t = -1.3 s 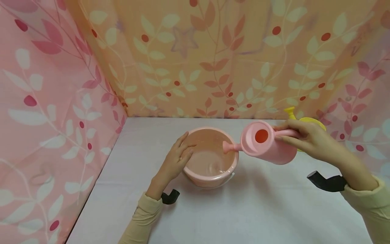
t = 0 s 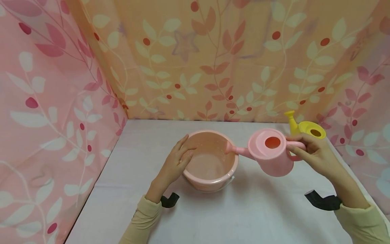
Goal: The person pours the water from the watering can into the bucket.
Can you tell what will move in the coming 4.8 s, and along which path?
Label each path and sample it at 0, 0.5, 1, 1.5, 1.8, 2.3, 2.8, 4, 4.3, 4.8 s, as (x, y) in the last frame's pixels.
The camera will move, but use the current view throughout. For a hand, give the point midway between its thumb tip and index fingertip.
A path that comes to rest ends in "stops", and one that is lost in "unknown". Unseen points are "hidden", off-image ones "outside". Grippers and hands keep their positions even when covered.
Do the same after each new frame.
pink watering can: (272, 153) (272, 155) (272, 157) (273, 158) (272, 158) (271, 159) (274, 155) (279, 143) (281, 143) (284, 143)
right hand: (289, 147) (290, 149) (291, 150) (293, 151) (293, 152) (292, 155) (297, 155) (300, 149) stops

